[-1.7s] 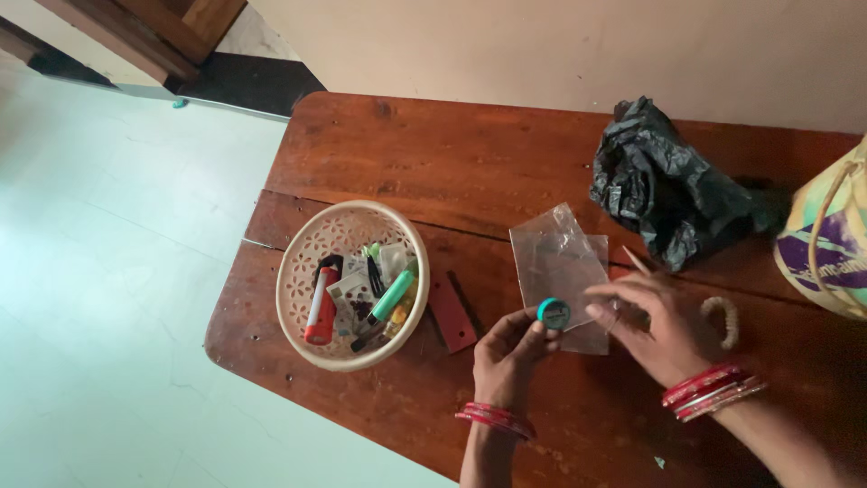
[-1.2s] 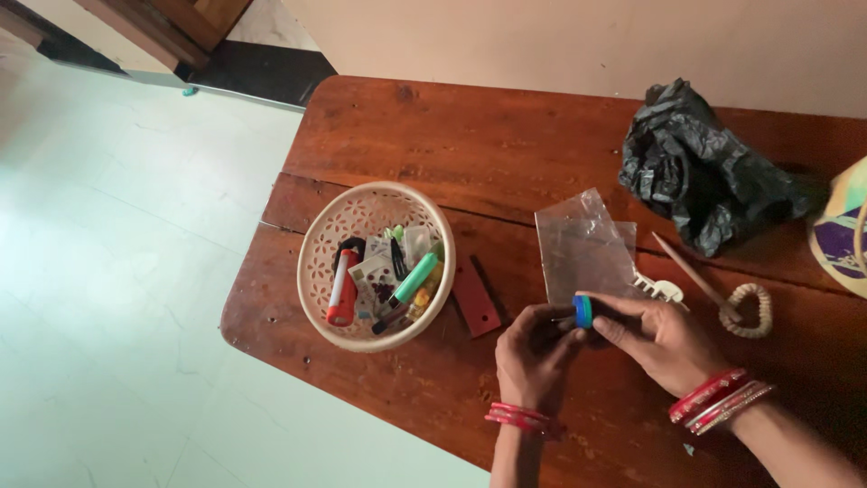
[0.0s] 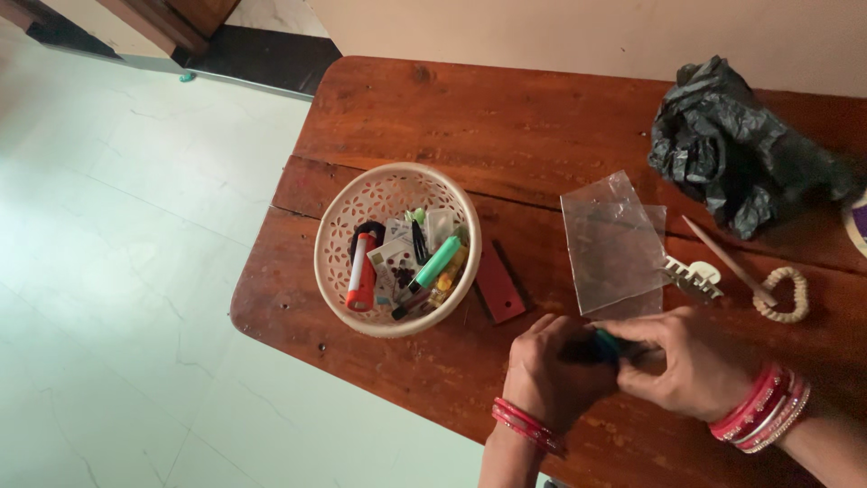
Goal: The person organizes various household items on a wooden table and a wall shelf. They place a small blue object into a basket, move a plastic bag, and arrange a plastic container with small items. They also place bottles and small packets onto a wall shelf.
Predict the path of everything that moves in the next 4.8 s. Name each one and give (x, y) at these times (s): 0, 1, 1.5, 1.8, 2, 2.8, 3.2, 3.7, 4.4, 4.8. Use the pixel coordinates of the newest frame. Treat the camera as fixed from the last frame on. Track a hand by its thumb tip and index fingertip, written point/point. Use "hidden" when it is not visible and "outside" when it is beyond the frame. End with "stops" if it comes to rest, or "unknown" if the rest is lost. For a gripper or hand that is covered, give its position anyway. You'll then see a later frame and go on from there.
small blue balm jar: (593, 347) (601, 343) (616, 341) (620, 345) (613, 325) hidden hidden hidden hidden hidden
teal jar lid: (608, 346) (657, 341) (634, 335) (633, 337) (623, 317) hidden hidden hidden hidden hidden
cream hair claw clip: (695, 278) (695, 278) (695, 278) (695, 278) (695, 278) (695, 293) (698, 366) (704, 405) stops
clear plastic pouches: (614, 247) (614, 247) (614, 247) (614, 247) (614, 247) (614, 247) (631, 236) (637, 224) (609, 225) (616, 237)
crumpled black plastic bag: (732, 149) (732, 149) (732, 149) (732, 149) (732, 149) (732, 149) (732, 149) (732, 149) (749, 104) (758, 114)
pinkish-brown pointed stick: (727, 260) (727, 260) (727, 260) (727, 260) (727, 260) (727, 260) (727, 260) (732, 244) (606, 230) (578, 246)
left hand: (610, 362)/(593, 331) (605, 372)/(598, 318) (626, 364)/(621, 316) (627, 354)/(625, 315) (619, 344)/(608, 302) (610, 309)/(618, 286) (599, 288)/(563, 225) (569, 281)/(531, 232) (581, 271)/(584, 270) (564, 287)/(532, 278)
right hand: (607, 366)/(583, 328) (684, 326)/(650, 319) (645, 355)/(625, 324) (642, 347)/(632, 329) (630, 326)/(618, 313) (673, 309)/(677, 258) (664, 388)/(666, 350) (705, 292)/(711, 280) (699, 258)/(711, 202) (692, 244)/(680, 212)

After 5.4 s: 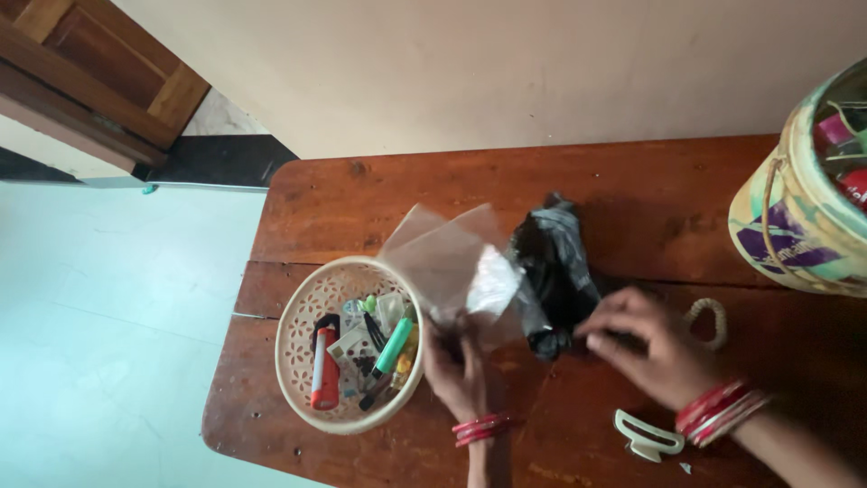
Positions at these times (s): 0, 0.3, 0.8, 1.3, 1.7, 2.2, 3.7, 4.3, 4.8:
clear plastic pouches: (454, 268) (603, 288) (634, 300) (638, 304) (663, 235) outside hidden hidden hidden
crumpled black plastic bag: (551, 278) (527, 266) (539, 279) (582, 316) (600, 261) (774, 85) (781, 59) (781, 49) outside
pinkish-brown pointed stick: (521, 318) (538, 318) (513, 314) (542, 319) hidden hidden hidden hidden hidden
left hand: (464, 325)/(445, 309) (562, 325)/(548, 336) (528, 325)/(511, 326) (582, 341)/(579, 321) (671, 290)/(592, 222) (747, 81)/(757, 41) (741, 169)/(725, 159) (786, 104)/(772, 117) (854, 59)/(863, 24)
right hand: (592, 351)/(582, 334) (612, 321)/(610, 315) (645, 334)/(644, 319) (639, 334)/(634, 315) (645, 268)/(642, 236) (848, 79)/outside (778, 133)/(776, 127) (792, 97)/(757, 89) outside/(855, 19)

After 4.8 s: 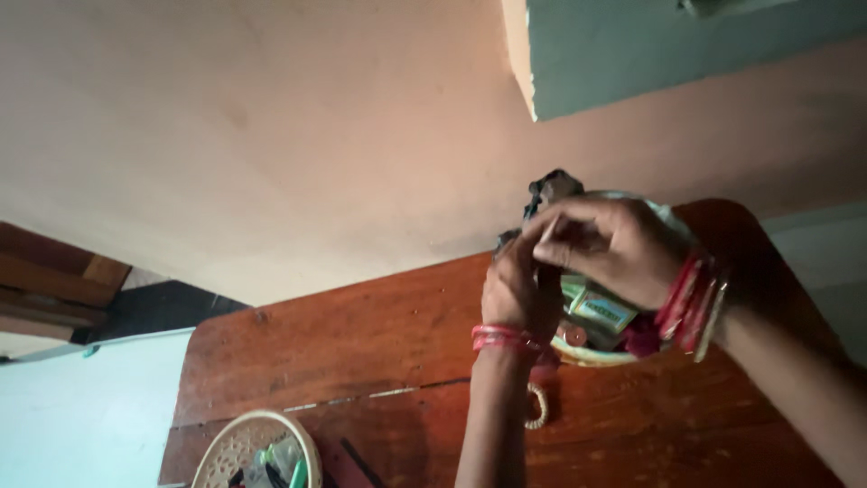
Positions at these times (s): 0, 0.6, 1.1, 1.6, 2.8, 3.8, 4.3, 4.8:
cream spiral hair tie: (535, 407) (535, 407) (535, 407) (535, 407) (318, 422) (353, 451) stops
round perforated cream basket: (257, 460) (257, 460) (257, 460) (257, 460) (257, 460) outside hidden hidden
left hand: (545, 253)/(547, 229) (518, 270)/(516, 262) (513, 282)/(516, 278) (537, 295)/(544, 300) (335, 444)/(330, 416) (254, 430)/(254, 410) (96, 397)/(101, 264) unknown
right hand: (541, 254)/(529, 238) (539, 295)/(535, 243) (552, 296)/(538, 245) (561, 287)/(544, 245) (443, 450)/(413, 418) (414, 439)/(344, 385) outside/(601, 486) unknown

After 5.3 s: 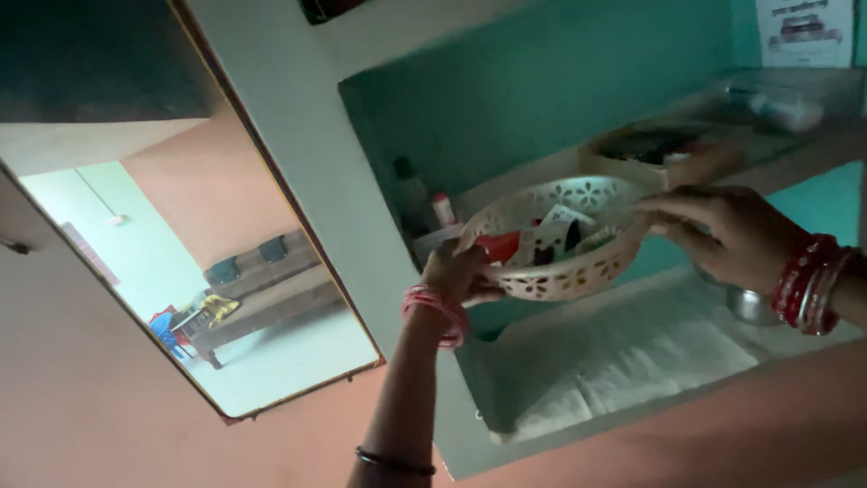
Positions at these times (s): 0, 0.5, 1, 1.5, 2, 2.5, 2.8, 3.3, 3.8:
round perforated cream basket: (555, 239) (550, 180) (558, 181) (561, 173) (555, 169) (555, 169) (555, 169) (555, 169) hidden
rectangular beige plastic tray: (664, 155) (664, 155) (671, 195) (667, 201) (657, 205) (669, 216) (680, 219) (563, 309) (408, 465)
left hand: (493, 257)/(493, 254) (507, 194)/(487, 190) (563, 195)/(542, 195) (566, 194)/(561, 203) (642, 179)/(632, 200) (652, 240)/(639, 224) (637, 258)/(627, 239) (506, 326)/(501, 333) outside
right hand: (663, 230)/(637, 204) (605, 188)/(595, 159) (603, 218)/(610, 185) (666, 152)/(664, 139) (715, 159)/(709, 169) (736, 152)/(721, 156) (743, 180)/(724, 154) (596, 271)/(583, 252) (429, 434)/(425, 385)

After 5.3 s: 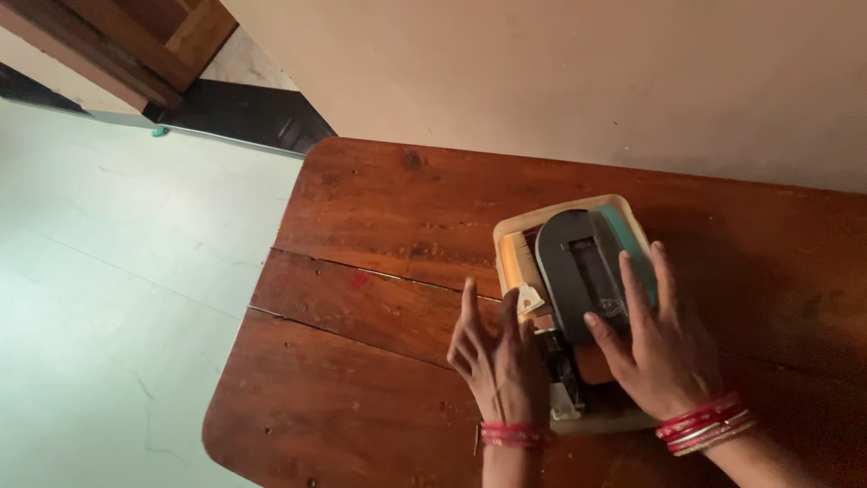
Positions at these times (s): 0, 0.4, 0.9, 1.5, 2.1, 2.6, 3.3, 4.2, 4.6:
rectangular beige plastic tray: (583, 312) (588, 315) (588, 315) (588, 315) (588, 315) (599, 318) (579, 325) (605, 317) (630, 316)
small white plastic end cap: (528, 298) (506, 293) (477, 403) stops
shiny curved black-and-silver casing: (555, 363) (555, 363) (555, 363) (568, 373) (439, 392) (445, 384) stops
grey arched hand mirror: (580, 271) (580, 271) (580, 271) (580, 271) (580, 271) (580, 273) (530, 305) (632, 266) (654, 230)
orange plastic hand mirror: (593, 362) (593, 362) (593, 362) (593, 362) (593, 362) (593, 362) (593, 362) (595, 329) (616, 366)
left hand: (528, 323)/(505, 290) (506, 301)/(494, 298) (554, 387)/(518, 330) (546, 391)/(534, 343) (440, 390)/(411, 366) (599, 306)/(529, 271) (536, 321)/(485, 297) (596, 326)/(535, 282) (611, 321)/(545, 268)
right hand: (595, 317)/(634, 249) (595, 313)/(634, 251) (594, 314)/(631, 252) (596, 315)/(633, 249) (603, 310)/(638, 243) (681, 286)/(654, 259) (622, 311)/(622, 297) (626, 304)/(640, 231) (658, 299)/(660, 229)

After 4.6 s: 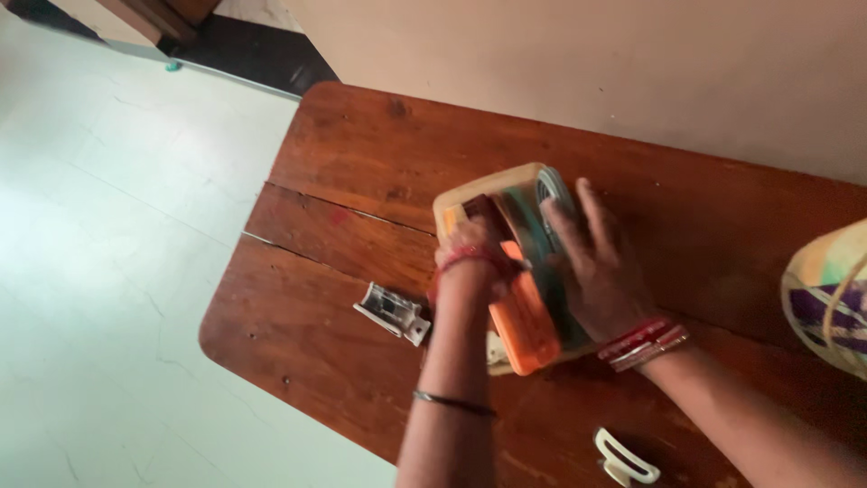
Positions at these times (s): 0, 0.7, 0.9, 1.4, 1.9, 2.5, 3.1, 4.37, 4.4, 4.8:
small white plastic end cap: (496, 350) (496, 350) hidden hidden hidden (484, 284) hidden (450, 303) (449, 305) (474, 310)
shiny curved black-and-silver casing: (386, 310) (386, 310) (386, 310) (386, 310) (386, 310) (386, 310) (386, 310) (386, 310) (386, 310) (357, 275)
grey arched hand mirror: (557, 203) (543, 206) (547, 200) (553, 213) (545, 216) (545, 222) (529, 212) (522, 244) stops
orange plastic hand mirror: (522, 312) (514, 237) (520, 233) (532, 239) (527, 241) (529, 247) (505, 242) (470, 271) stops
left hand: (524, 276)/(481, 229) (486, 229)/(459, 218) (512, 279)/(455, 220) (513, 274)/(449, 240) (495, 318)/(475, 316) (457, 268)/(481, 263) (445, 284)/(442, 275) (384, 318)/(390, 282) (393, 325)/(399, 285) (408, 314)/(408, 283)
right hand: (546, 258)/(555, 202) (526, 275)/(538, 218) (544, 271)/(546, 218) (560, 272)/(530, 208) (562, 276)/(528, 219) (558, 277)/(519, 225) (530, 291)/(492, 253) (452, 303)/(447, 300) (451, 302)/(446, 299) (481, 287)/(476, 295)

